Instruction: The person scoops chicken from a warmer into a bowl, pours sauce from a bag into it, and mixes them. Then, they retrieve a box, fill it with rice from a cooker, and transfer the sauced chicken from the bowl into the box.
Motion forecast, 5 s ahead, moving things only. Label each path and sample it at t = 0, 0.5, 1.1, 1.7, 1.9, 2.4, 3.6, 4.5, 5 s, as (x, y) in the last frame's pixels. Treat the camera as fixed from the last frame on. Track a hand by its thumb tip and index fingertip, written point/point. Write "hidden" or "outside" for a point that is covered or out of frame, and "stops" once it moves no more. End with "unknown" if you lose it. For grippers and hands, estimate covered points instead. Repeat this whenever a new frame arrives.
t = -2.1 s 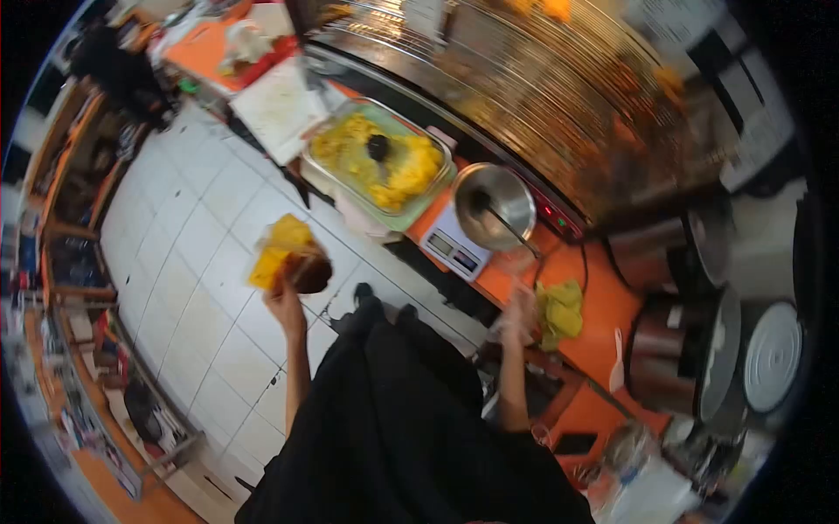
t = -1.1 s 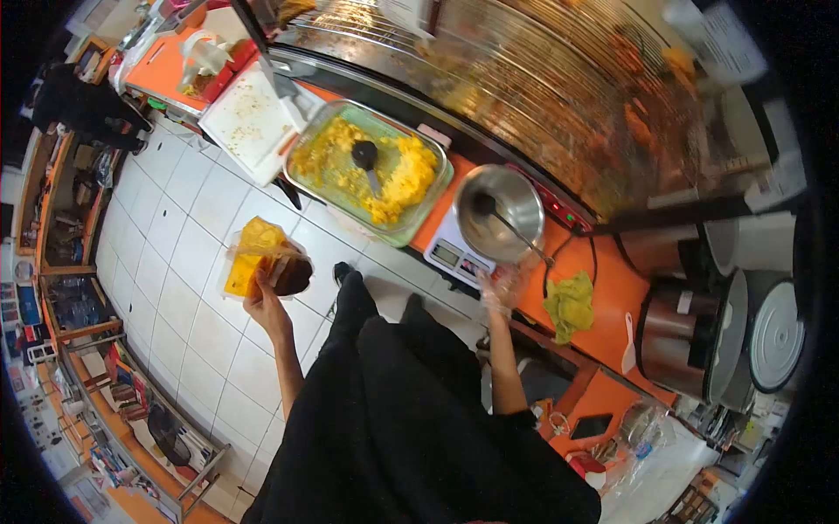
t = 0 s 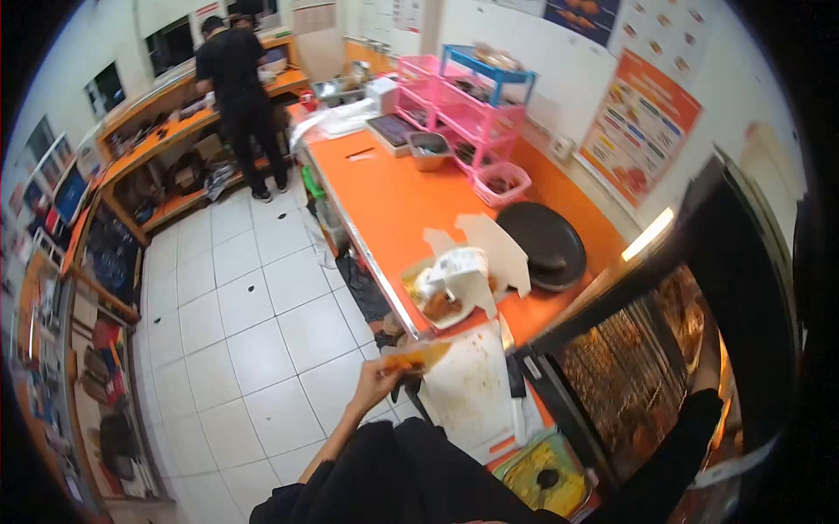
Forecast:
plastic sauce bag with yellow label: (414, 359) (414, 369) (408, 368) (434, 378) (451, 388) (493, 415) (529, 476) (512, 483) (487, 462)
handful of fried chicken pieces: hidden hidden hidden hidden (697, 308) (672, 493) outside stops
left hand: (404, 367)/(407, 363) (406, 375)/(410, 370) (401, 374)/(404, 369) (425, 385)/(426, 380) (443, 394)/(444, 389) (488, 419)/(488, 413) (526, 479)/(524, 472) (506, 488)/(508, 480) (482, 468)/(485, 462)
right hand: (682, 339)/(683, 345) (692, 334)/(693, 338) (694, 343)/(696, 345) (689, 324)/(693, 324) (688, 316)/(693, 316) (654, 495)/(662, 489) outside (597, 513)/(598, 506) (605, 490)/(602, 480)

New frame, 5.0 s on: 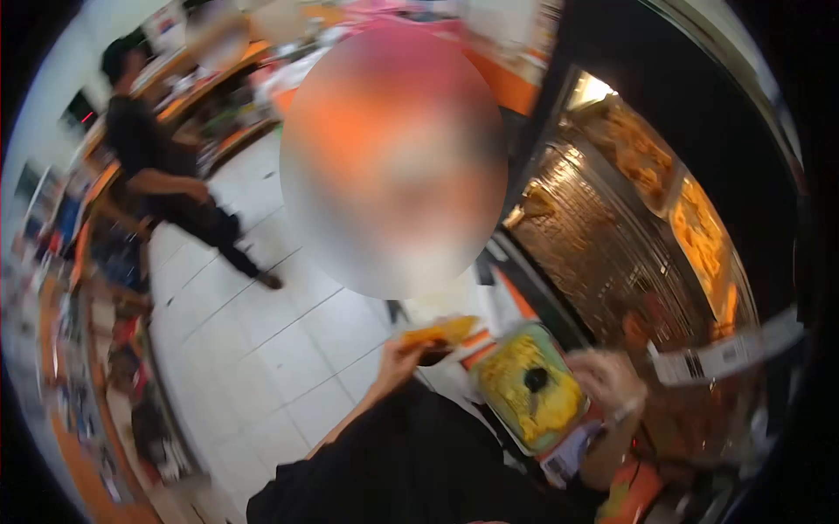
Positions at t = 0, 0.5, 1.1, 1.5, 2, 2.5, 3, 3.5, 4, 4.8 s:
plastic sauce bag with yellow label: (437, 335) (411, 298) (387, 287) (385, 285) (383, 283) (408, 277) (478, 316) (501, 350) (513, 352) (519, 352)
handful of fried chicken pieces: hidden hidden hidden hidden (642, 147) (642, 302) (623, 462) (624, 463) (615, 454) (600, 447)
left hand: (431, 342)/(435, 337) (404, 305)/(407, 301) (380, 294)/(384, 291) (379, 291)/(384, 288) (377, 288)/(381, 285) (399, 282)/(403, 280) (467, 317)/(467, 308) (494, 353)/(495, 345) (506, 355)/(505, 344) (513, 356)/(510, 344)
right hand: (583, 373)/(577, 359) (656, 180)/(648, 165) (647, 158)/(644, 150) (642, 151)/(640, 143) (637, 130)/(638, 122) (645, 306)/(649, 288) (634, 448)/(635, 448) (629, 454)/(632, 451) (619, 454)/(622, 450) (631, 464)/(637, 453)

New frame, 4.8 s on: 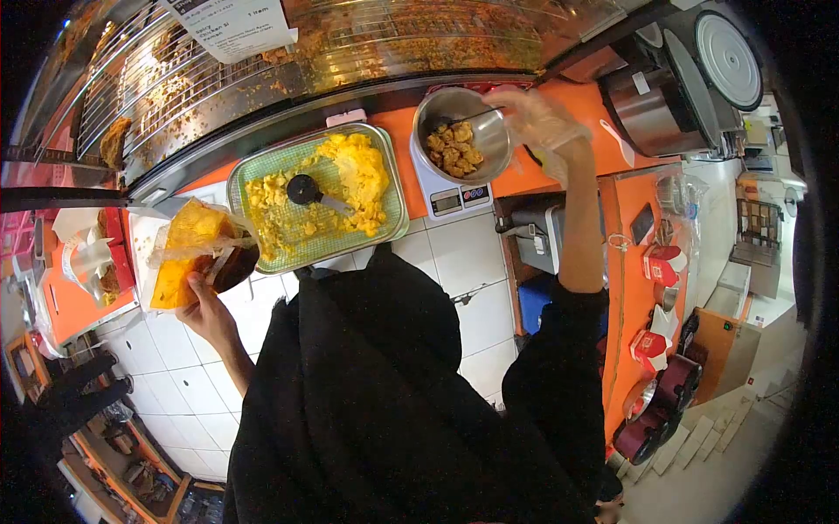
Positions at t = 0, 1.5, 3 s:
plastic sauce bag with yellow label: (201, 253) (110, 318) (279, 215)
sliding glass warmer door: (426, 34) (226, 44) (313, 6)
left hand: (190, 273)/(193, 258) (108, 333)/(108, 323) (256, 218)/(258, 202)
right hand: (500, 123)/(490, 106) (127, 153)/(133, 142) (496, 159)/(524, 140)

